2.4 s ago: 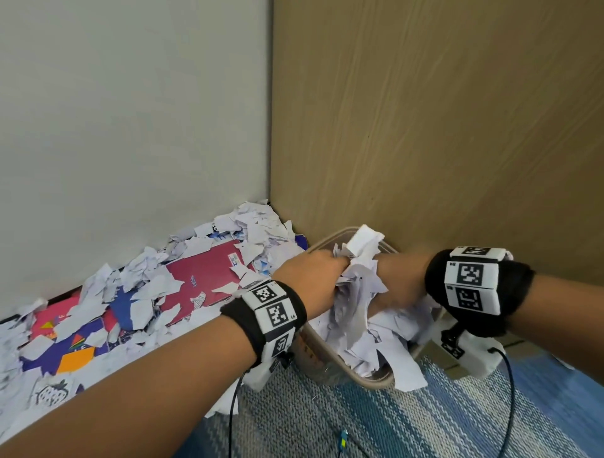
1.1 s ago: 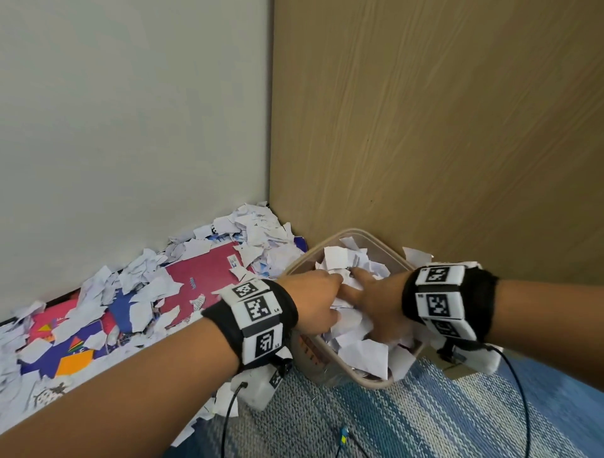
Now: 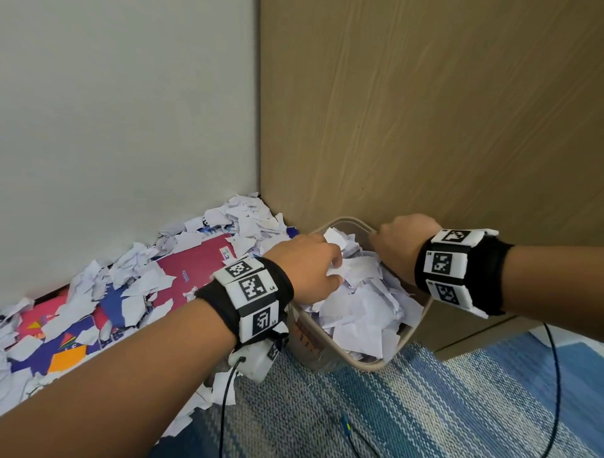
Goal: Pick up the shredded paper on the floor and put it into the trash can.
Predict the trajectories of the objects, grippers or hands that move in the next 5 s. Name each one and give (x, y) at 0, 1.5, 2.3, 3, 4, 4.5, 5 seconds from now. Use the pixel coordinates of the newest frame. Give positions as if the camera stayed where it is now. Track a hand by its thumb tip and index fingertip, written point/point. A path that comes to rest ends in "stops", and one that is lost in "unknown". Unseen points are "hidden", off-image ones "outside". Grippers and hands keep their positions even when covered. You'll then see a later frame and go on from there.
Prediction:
bunch of torn white paper: (361, 297) (338, 303) (337, 296) hidden hidden hidden hidden
left hand: (343, 274)/(340, 261) (302, 270)/(314, 273) (215, 215)/(220, 221) (28, 359)/(24, 343) outside (7, 374)/outside outside
right hand: (390, 253)/(385, 251) (352, 327)/(310, 290) (281, 248)/(277, 229) (179, 353)/(181, 317) (160, 375)/(154, 344) (162, 372)/(155, 344) (164, 372)/(160, 350)

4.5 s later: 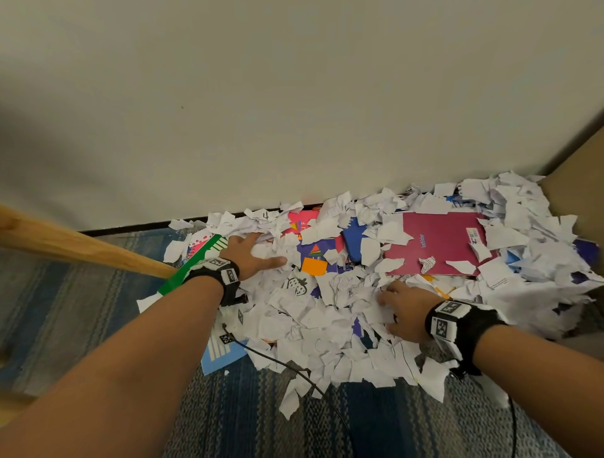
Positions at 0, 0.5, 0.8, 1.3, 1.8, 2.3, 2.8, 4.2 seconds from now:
bunch of torn white paper: hidden hidden (278, 241) (275, 251) (298, 243) (324, 245) (352, 262) outside
left hand: (285, 258)/(261, 234) (270, 258)/(265, 251) (263, 246)/(265, 236) (263, 257)/(264, 243) (281, 245)/(285, 231) (307, 246)/(315, 229) (324, 238)/(333, 221) outside
right hand: (383, 325)/(376, 293) (387, 326)/(381, 301) (348, 327)/(342, 280) (335, 370)/(293, 341) (394, 333)/(378, 300) (396, 371)/(360, 305) (414, 318)/(398, 314) outside

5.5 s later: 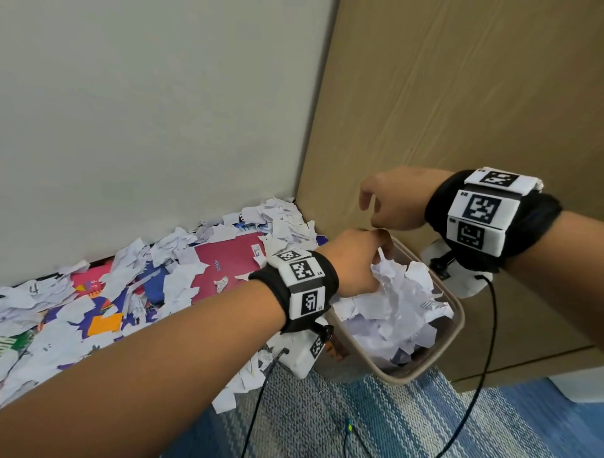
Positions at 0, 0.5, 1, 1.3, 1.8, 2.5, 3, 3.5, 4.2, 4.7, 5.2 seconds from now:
bunch of torn white paper: hidden hidden (223, 343) (229, 342) (229, 350) (225, 354) (231, 362) (218, 372) (219, 383) (217, 395) (218, 395)
left hand: (375, 280)/(388, 259) (259, 223)/(274, 228) (194, 349)/(193, 310) (212, 359)/(206, 306) (219, 377)/(223, 310) (213, 331)/(208, 301) (211, 362)/(217, 322) (196, 320)/(196, 303) (190, 356)/(197, 333) (188, 441)/(209, 348) (189, 415)/(207, 364)
right hand: (371, 216)/(362, 207) (270, 182)/(270, 191) (243, 285)/(266, 260) (255, 320)/(278, 294) (236, 320)/(238, 313) (240, 341)/(245, 318) (244, 346)/(257, 311) (239, 321)/(252, 306) (228, 366)/(242, 322) (225, 447)/(214, 341) (232, 429)/(222, 359)

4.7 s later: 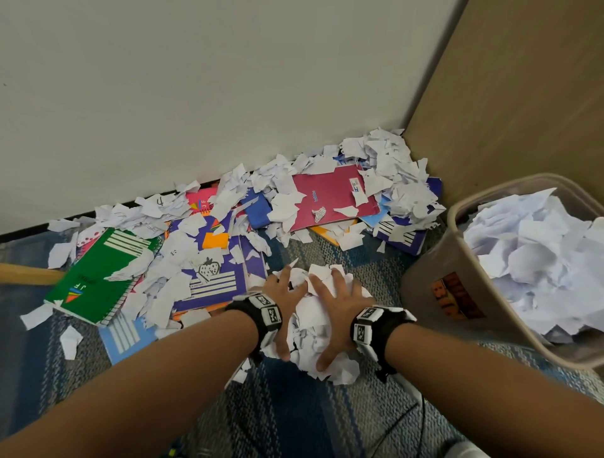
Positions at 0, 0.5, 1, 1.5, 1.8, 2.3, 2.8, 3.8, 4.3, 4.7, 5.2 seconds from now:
bunch of torn white paper: (313, 323) (312, 323) (308, 319) (327, 152) (447, 105) (569, 227) (567, 264) (568, 279) (566, 276) (542, 281) (549, 266)
left hand: (286, 356)/(304, 279) (286, 334)/(302, 294) (296, 284)/(295, 285) (313, 135)/(314, 137) (424, 75)/(431, 73) (570, 222)/(598, 193) (518, 275)/(529, 239) (578, 210)/outside (528, 310)/(549, 257) (514, 288)/(533, 249) (557, 190)/(555, 186)
right hand: (321, 371)/(312, 273) (324, 356)/(315, 291) (316, 305)/(316, 302) (344, 175)/(351, 167) (479, 148)/(498, 131) (564, 275)/(583, 271) (570, 298)/(554, 225) outside (586, 299)/(584, 247) (571, 298)/(552, 262) (582, 193)/(586, 181)

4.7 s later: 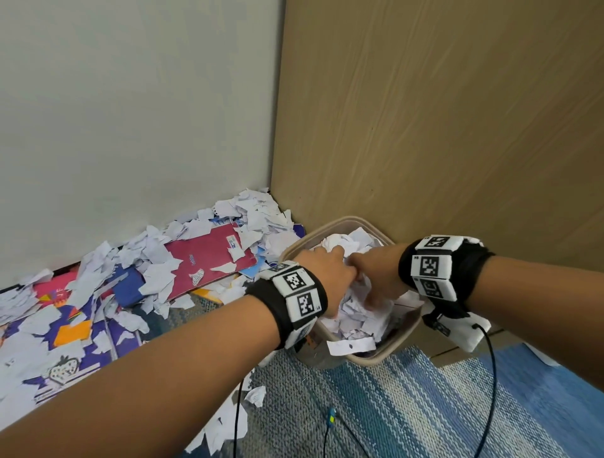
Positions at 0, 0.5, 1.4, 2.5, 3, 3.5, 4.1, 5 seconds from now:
bunch of torn white paper: (357, 297) (350, 287) (350, 287) hidden hidden hidden hidden hidden
bunch of torn white paper: (226, 417) (226, 417) (193, 392) (170, 398) (146, 415) (146, 419) (144, 419) (138, 424)
purple notebook with strawberry sticker: (64, 370) (64, 370) (64, 370) (64, 370) (64, 370) (64, 370) (29, 378) (87, 354)
left hand: (338, 309)/(349, 274) (329, 233)/(333, 229) (157, 367)/(181, 327) (130, 435)/(133, 388) outside/(131, 411) outside/(36, 446) outside/(86, 417) outside/(53, 442)
right hand: (374, 306)/(363, 281) (344, 233)/(350, 223) (221, 420)/(230, 342) (176, 398)/(188, 339) (170, 424)/(184, 368) (188, 392)/(200, 357) (181, 398)/(195, 361) (169, 401)/(179, 364)

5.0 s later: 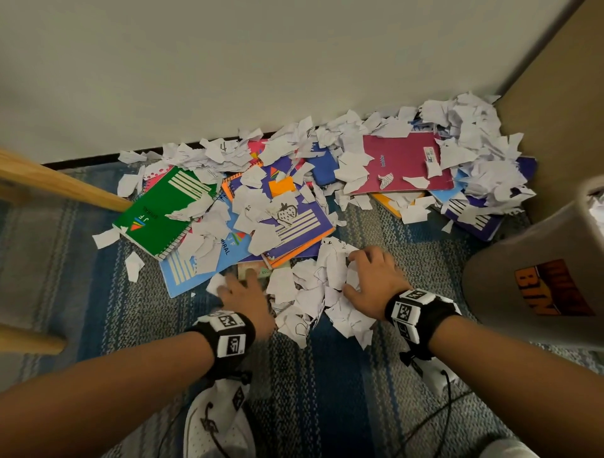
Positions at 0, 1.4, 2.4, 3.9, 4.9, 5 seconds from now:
bunch of torn white paper: (321, 291) (341, 293) (343, 296) (339, 301) (428, 178) (491, 156)
left hand: (268, 316)/(252, 270) (308, 285)/(308, 270) (322, 316)/(320, 260) (318, 327)/(340, 289) (387, 164)/(394, 164) (441, 140)/(452, 140)
right hand: (341, 285)/(351, 257) (350, 254)/(352, 225) (344, 286)/(344, 239) (346, 327)/(343, 283) (455, 184)/(466, 180) (532, 169)/(535, 162)

